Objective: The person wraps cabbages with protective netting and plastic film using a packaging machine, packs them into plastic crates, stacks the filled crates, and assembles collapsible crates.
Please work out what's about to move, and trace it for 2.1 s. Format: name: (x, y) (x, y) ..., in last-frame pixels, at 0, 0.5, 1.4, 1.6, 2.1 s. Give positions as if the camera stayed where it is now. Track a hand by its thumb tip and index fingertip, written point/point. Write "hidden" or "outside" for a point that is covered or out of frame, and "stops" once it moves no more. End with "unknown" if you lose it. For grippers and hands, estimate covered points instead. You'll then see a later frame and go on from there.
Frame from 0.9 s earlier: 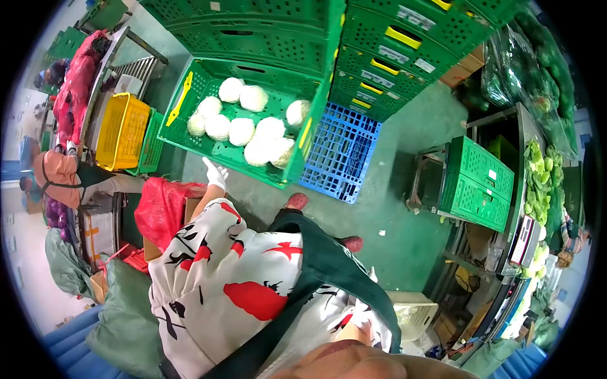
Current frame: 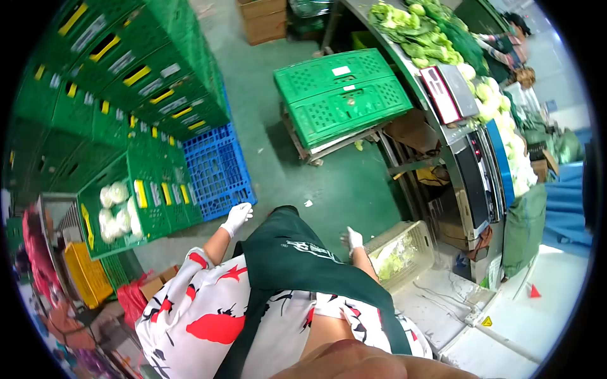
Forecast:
left hand: (250, 204)/(252, 205) (344, 92)/(342, 85) (339, 32)/(335, 27) (348, 68)/(345, 61) (357, 112)/(349, 110)
right hand: (346, 227)/(343, 231) (363, 171)/(361, 176) (355, 81)/(359, 83) (378, 88)/(384, 93) (371, 100)/(374, 98)

